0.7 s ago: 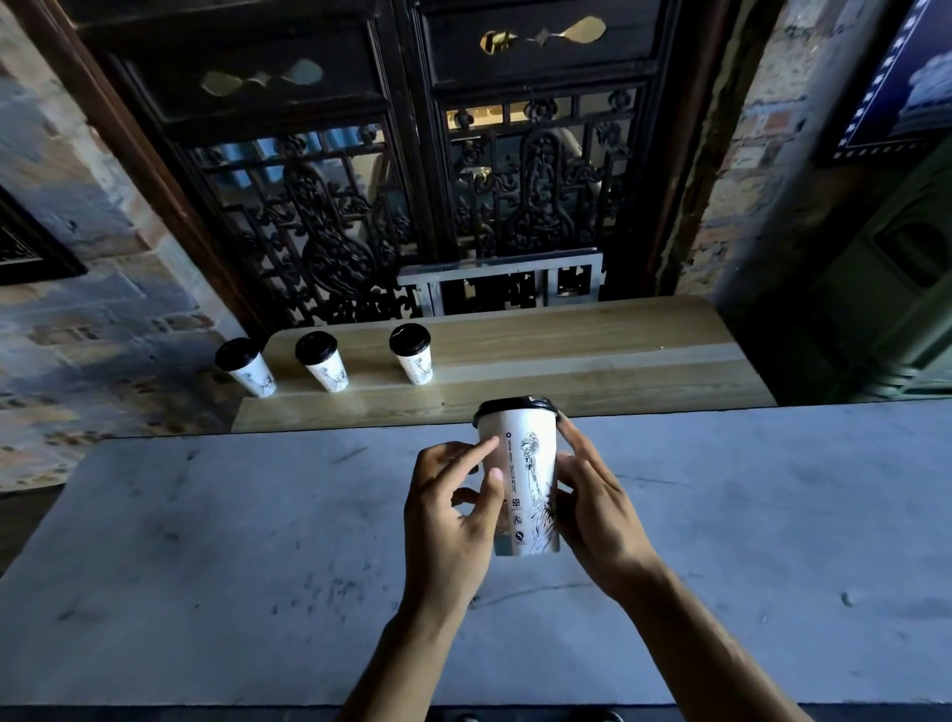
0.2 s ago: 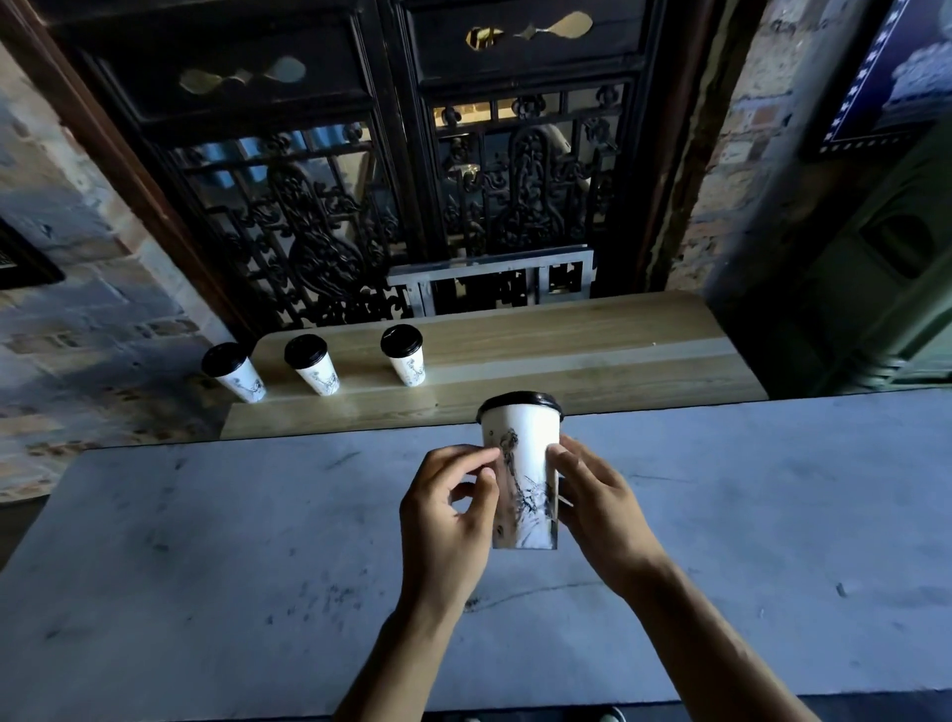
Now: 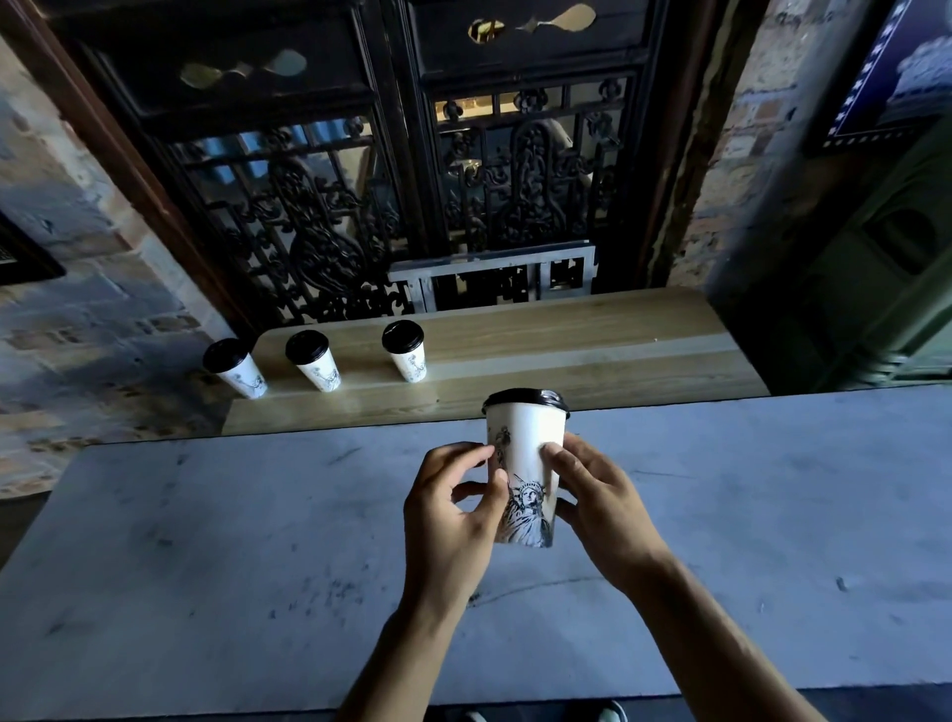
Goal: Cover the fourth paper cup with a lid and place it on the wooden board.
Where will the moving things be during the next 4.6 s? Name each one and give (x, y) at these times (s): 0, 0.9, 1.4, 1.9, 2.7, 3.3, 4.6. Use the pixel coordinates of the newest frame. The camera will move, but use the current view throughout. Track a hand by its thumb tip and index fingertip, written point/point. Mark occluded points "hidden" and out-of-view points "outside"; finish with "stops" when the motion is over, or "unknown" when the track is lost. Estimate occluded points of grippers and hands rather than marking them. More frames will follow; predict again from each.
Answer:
white printed paper cup with black lid: (525, 464) (537, 461) (536, 451) (540, 454) (531, 460) (527, 463) (552, 420)
left hand: (497, 468)/(493, 445) (510, 481)/(503, 450) (510, 477)/(506, 457) (513, 480)/(504, 454) (497, 483)/(495, 475) (509, 496)/(499, 476) (540, 463)/(532, 432)
right hand: (543, 448)/(525, 438) (567, 475)/(552, 426) (566, 468)/(561, 424) (551, 485)/(548, 429) (567, 482)/(571, 436) (554, 492)/(563, 428) (564, 462)/(559, 425)

